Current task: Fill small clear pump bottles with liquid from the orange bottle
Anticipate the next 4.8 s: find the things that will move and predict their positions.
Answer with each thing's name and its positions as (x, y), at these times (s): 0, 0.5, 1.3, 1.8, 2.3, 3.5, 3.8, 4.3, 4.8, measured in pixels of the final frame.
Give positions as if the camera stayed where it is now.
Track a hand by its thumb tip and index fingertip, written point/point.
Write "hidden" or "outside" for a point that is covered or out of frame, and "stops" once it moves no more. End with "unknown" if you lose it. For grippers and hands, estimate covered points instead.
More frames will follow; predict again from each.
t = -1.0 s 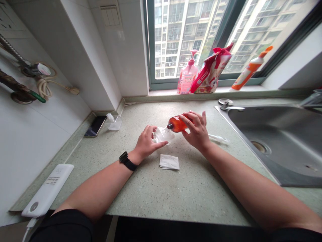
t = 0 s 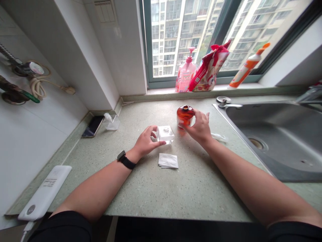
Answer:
folded white tissue: (168, 161) (168, 161) (168, 160) (167, 147) (168, 133) (168, 135) (169, 134) (169, 134) (170, 161)
left hand: (166, 143)/(159, 131) (166, 147)/(159, 133) (166, 145)/(159, 133) (166, 146)/(160, 133) (168, 149)/(163, 132) (169, 149)/(164, 131) (169, 149)/(163, 132) (169, 149)/(162, 132) (163, 140)/(157, 128)
right hand: (179, 123)/(188, 111) (182, 119)/(198, 104) (172, 159)/(173, 156) (173, 146)/(171, 145) (174, 132)/(168, 132) (176, 134)/(166, 138) (177, 135)/(166, 135) (175, 138)/(167, 136) (174, 161)/(168, 158)

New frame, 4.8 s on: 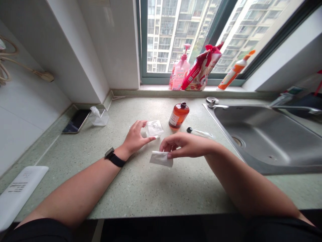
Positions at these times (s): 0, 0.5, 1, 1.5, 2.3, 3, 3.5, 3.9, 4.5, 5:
white pump head with tube: (204, 134) (204, 134) (204, 134) (208, 130) (176, 106) (177, 118) (166, 121) (163, 123) (161, 124) (160, 125)
folded white tissue: (162, 159) (161, 151) stops
right hand: (166, 159)/(160, 155) (165, 143)/(165, 141) (204, 132)/(205, 126) (208, 137)/(207, 133) (173, 112)/(175, 111) (172, 123)/(177, 124) (164, 127)/(163, 123) (163, 128)/(160, 125) (163, 128)/(158, 127) (156, 130)/(163, 128)

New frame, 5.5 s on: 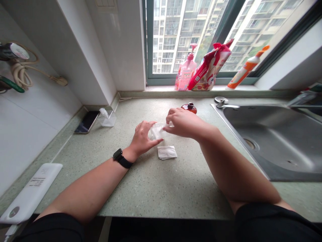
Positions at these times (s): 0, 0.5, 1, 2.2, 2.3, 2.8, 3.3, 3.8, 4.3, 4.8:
small clear square bottle: (158, 132) (158, 132) (157, 131) (157, 131) (157, 131) (157, 131) (156, 131) (160, 127) (161, 129) (216, 93)
white pump head with tube: (168, 126) (168, 126) (167, 126) (167, 125) (167, 125) (164, 126) (163, 124) (169, 118) (172, 118) (238, 78)
left hand: (163, 140)/(157, 124) (163, 140)/(157, 124) (163, 140)/(157, 124) (163, 140)/(157, 123) (163, 140)/(157, 123) (163, 139)/(156, 124) (163, 139)/(156, 124) (162, 136)/(154, 121) (163, 138)/(156, 122) (156, 131)/(156, 122)
right hand: (164, 128)/(169, 128) (166, 129)/(165, 126) (167, 129)/(164, 126) (165, 130)/(164, 127) (164, 130)/(165, 127) (164, 129)/(163, 127) (160, 128)/(162, 125) (170, 120)/(158, 115) (165, 122)/(162, 121) (233, 73)/(226, 70)

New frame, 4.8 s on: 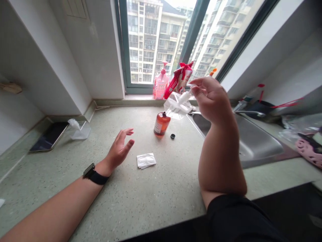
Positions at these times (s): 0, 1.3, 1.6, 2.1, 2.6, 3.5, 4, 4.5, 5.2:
small clear square bottle: (174, 106) (178, 120) stops
white pump head with tube: (187, 95) (181, 113) stops
small clear square bottle: (81, 132) (81, 132) (81, 132) (81, 132) (81, 132) (77, 134) (127, 139) (132, 144) (131, 143)
white pump head with tube: (74, 124) (74, 124) (74, 124) (74, 124) (74, 124) (74, 125) (136, 135) (143, 141) (143, 139)
left hand: (133, 141)/(134, 131) (136, 140)/(137, 135) (136, 140)/(137, 136) (136, 140)/(137, 136) (135, 140)/(135, 135) (84, 126)/(68, 123) (134, 144)/(126, 127) (140, 151)/(134, 133) (138, 150)/(130, 136)
right hand: (191, 89)/(186, 87) (179, 109)/(182, 110) (179, 109)/(181, 110) (181, 104)/(184, 103) (146, 124)/(145, 125) (141, 142)/(139, 142) (134, 144)/(137, 133) (134, 143)/(137, 139) (139, 140)/(139, 137)

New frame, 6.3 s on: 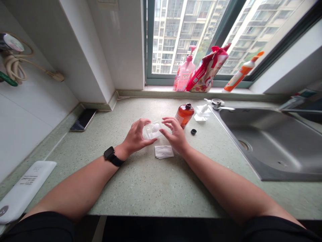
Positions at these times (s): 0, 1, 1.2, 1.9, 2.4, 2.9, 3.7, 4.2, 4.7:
white pump head with tube: (163, 127) (163, 131) (165, 128) (170, 127) (188, 115) (213, 132) (211, 134) (207, 135) (207, 135)
left hand: (157, 140)/(151, 124) (158, 141)/(155, 125) (156, 137)/(153, 123) (153, 135)/(150, 119) (154, 137)/(152, 121) (154, 137)/(151, 121) (154, 137)/(152, 121) (155, 138)/(152, 121) (154, 140)/(152, 122)
right hand: (159, 130)/(161, 125) (156, 134)/(159, 129) (157, 133)/(162, 127) (168, 131)/(170, 127) (187, 117)/(187, 115) (207, 132)/(209, 133) (207, 135)/(207, 133) (208, 121)/(208, 127) (191, 108)/(200, 99)

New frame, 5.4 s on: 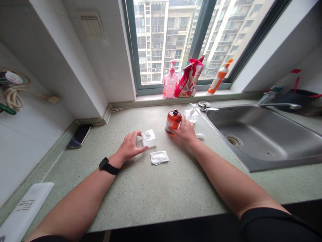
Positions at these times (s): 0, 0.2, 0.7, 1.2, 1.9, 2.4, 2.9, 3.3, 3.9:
orange bottle: (174, 122) (172, 121) (164, 124) stops
left hand: (146, 147)/(143, 136) (146, 147)/(142, 137) (149, 147)/(144, 136) (151, 149)/(145, 136) stops
right hand: (168, 128)/(177, 118) (168, 127)/(175, 119) (165, 129)/(167, 118) (167, 129)/(165, 118) stops

